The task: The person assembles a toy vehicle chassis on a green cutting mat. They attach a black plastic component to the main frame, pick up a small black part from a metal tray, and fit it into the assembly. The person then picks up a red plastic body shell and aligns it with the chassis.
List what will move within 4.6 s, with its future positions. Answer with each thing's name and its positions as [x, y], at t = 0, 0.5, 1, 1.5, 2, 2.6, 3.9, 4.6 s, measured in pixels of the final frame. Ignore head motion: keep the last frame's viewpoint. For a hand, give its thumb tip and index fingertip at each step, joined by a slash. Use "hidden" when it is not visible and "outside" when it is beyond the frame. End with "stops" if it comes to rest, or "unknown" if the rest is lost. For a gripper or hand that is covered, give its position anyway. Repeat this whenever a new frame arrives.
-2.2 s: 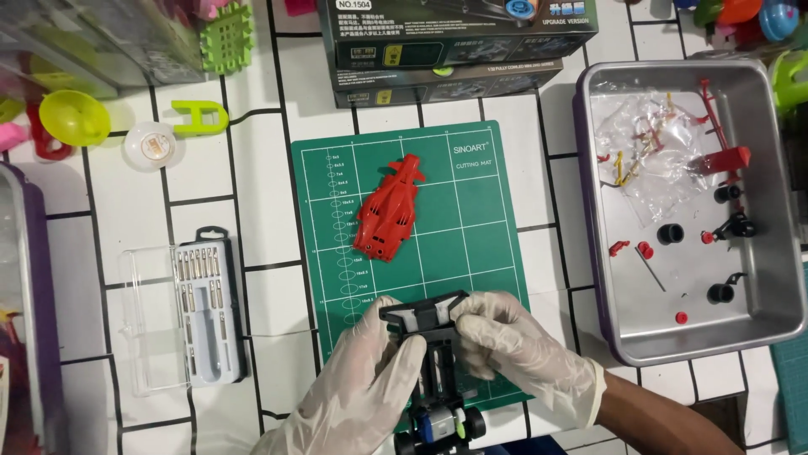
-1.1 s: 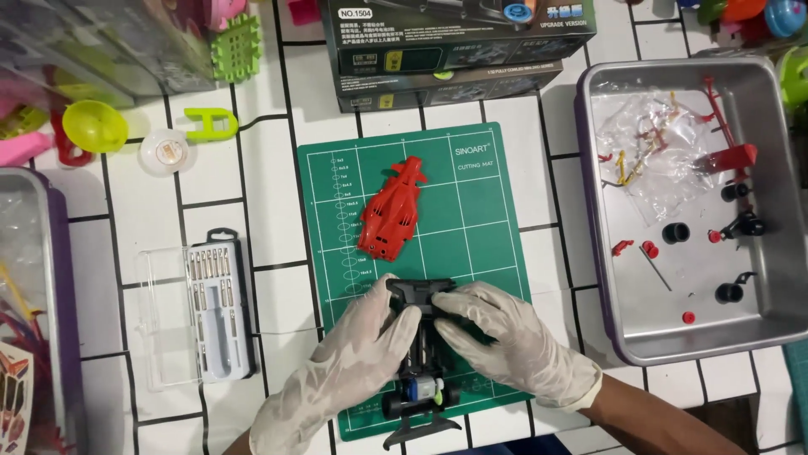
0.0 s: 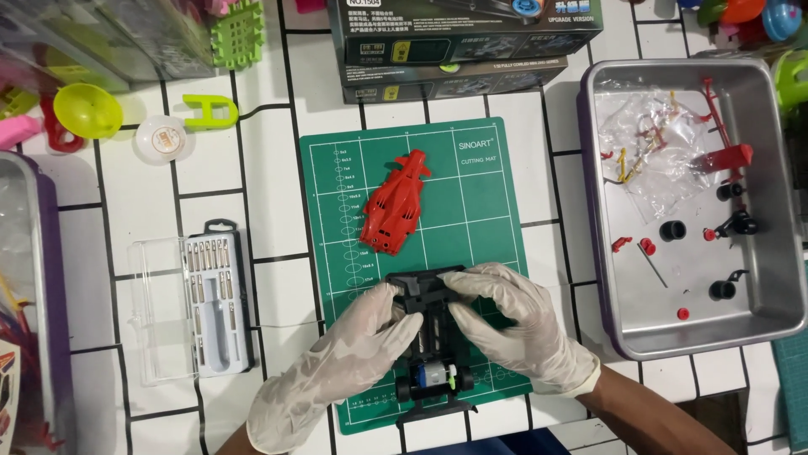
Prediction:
black toy car chassis: [431, 344] [432, 344] [430, 342] [426, 331] [428, 333] [398, 324] [420, 336] [434, 327]
left hand: [417, 322]/[407, 302] [419, 320]/[389, 282] [414, 316]/[390, 280] [405, 294]/[416, 287] [409, 299]/[414, 284] [382, 289]/[395, 286] [401, 304]/[403, 322] [417, 298]/[403, 303]
right hand: [452, 304]/[478, 280] [452, 293]/[453, 284] [467, 286]/[474, 280] [488, 271]/[474, 274] [475, 303]/[443, 299] [457, 283]/[470, 238] [490, 297]/[489, 282] [497, 331]/[490, 329]

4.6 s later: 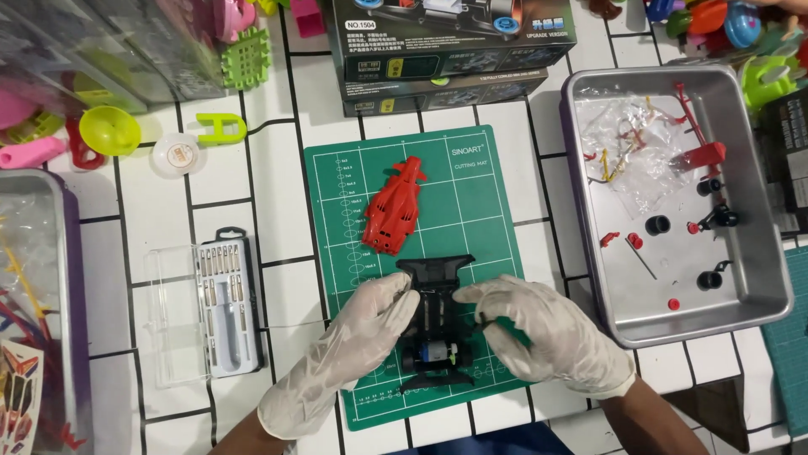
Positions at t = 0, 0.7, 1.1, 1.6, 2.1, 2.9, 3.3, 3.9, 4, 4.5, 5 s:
left hand: [419, 294]/[405, 300] [415, 295]/[413, 292] [416, 298]/[403, 315] [414, 294]/[391, 315] [415, 294]/[392, 316] [418, 298]/[408, 320] [415, 297]/[390, 323] stops
right hand: [495, 321]/[487, 318] [476, 322]/[466, 317] [480, 308]/[462, 300] [490, 276]/[502, 228] [447, 297]/[444, 282] [443, 299]/[444, 313] [438, 295]/[438, 311] [438, 296]/[438, 307] [437, 296]/[436, 306] [452, 293]/[451, 286] [445, 295]/[443, 290]

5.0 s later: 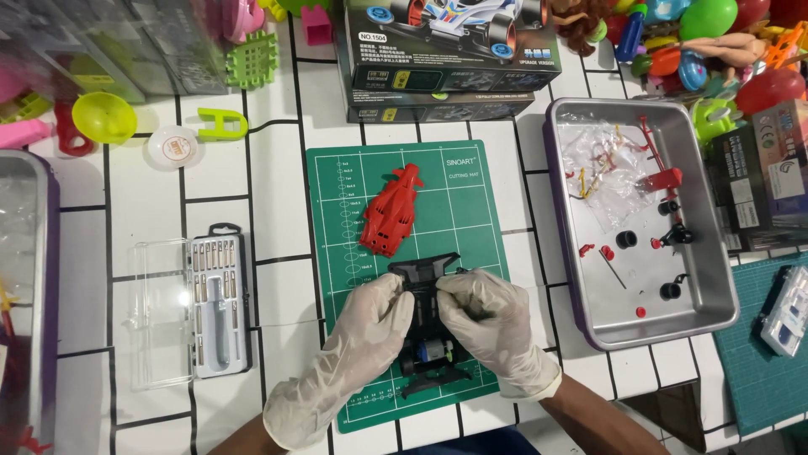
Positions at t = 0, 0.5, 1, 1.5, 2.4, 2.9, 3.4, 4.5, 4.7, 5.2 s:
left hand: [408, 293]/[386, 315] [409, 295]/[386, 315] [407, 294]/[386, 317] [410, 293]/[400, 314] [414, 298]/[408, 320] [416, 298]/[420, 296] [409, 291]/[402, 267] [403, 282]/[414, 278] [408, 286]/[419, 288] [403, 284]/[414, 280]
right hand: [442, 294]/[440, 288] [440, 296]/[440, 295] [440, 302]/[437, 286] [443, 298]/[449, 256] [441, 299]/[464, 291] [442, 300]/[444, 291] [457, 288]/[456, 266] [454, 286]/[434, 280] [444, 288]/[435, 278] [449, 293]/[434, 285]

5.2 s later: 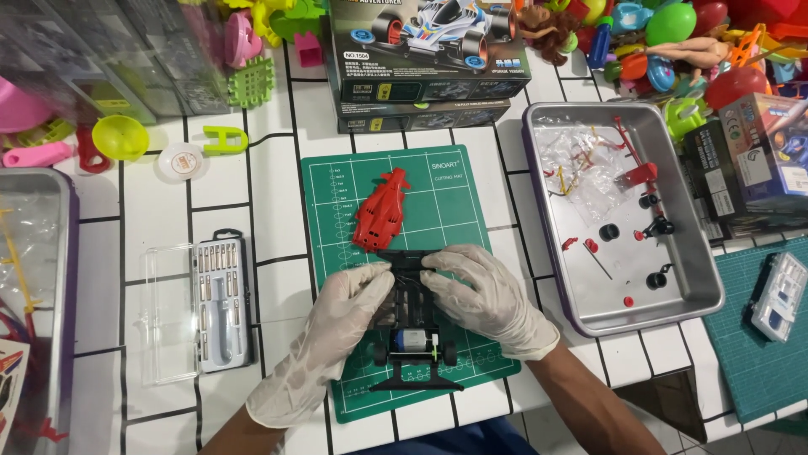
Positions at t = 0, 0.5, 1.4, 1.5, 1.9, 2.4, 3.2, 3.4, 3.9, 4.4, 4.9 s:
black toy car chassis: [412, 318] [430, 322] [412, 236] [410, 236] [405, 236] [388, 235] [387, 235] [390, 234] [390, 236] [387, 239] [382, 237]
left hand: [389, 275]/[401, 273] [388, 283]/[402, 265] [412, 285]/[409, 296] [413, 283]/[414, 290] [412, 283]/[408, 290] [403, 288]/[392, 283] [410, 287]/[402, 267] [410, 286]/[400, 286] [413, 289]/[408, 270] [411, 290]/[408, 282] [407, 285]/[408, 274]
right hand: [432, 282]/[418, 275] [450, 286]/[437, 274] [440, 264]/[435, 268] [442, 263]/[434, 268] [440, 267]/[426, 270] [414, 288]/[422, 277] [422, 280]/[426, 275] stops

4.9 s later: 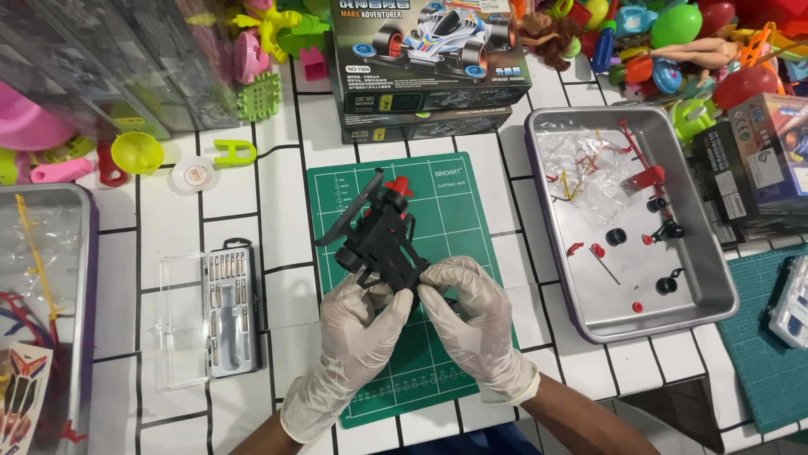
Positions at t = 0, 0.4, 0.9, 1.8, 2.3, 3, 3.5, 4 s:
black toy car chassis: [383, 244] [378, 244] [387, 243] [403, 240] [409, 247] [401, 240] [408, 240] [409, 238]
left hand: [408, 291]/[409, 280] [401, 291]/[391, 308] [405, 290]/[395, 301] [407, 292]/[407, 287] [408, 298]/[404, 298] [407, 293]/[411, 296] [409, 296]/[404, 307] [410, 294]/[407, 305]
right hand: [423, 285]/[426, 277] [443, 274]/[447, 249] [427, 284]/[423, 284] [431, 290]/[434, 282] [427, 292]/[441, 277] [436, 288]/[438, 272] [425, 293]/[434, 274] [425, 291]/[441, 275]

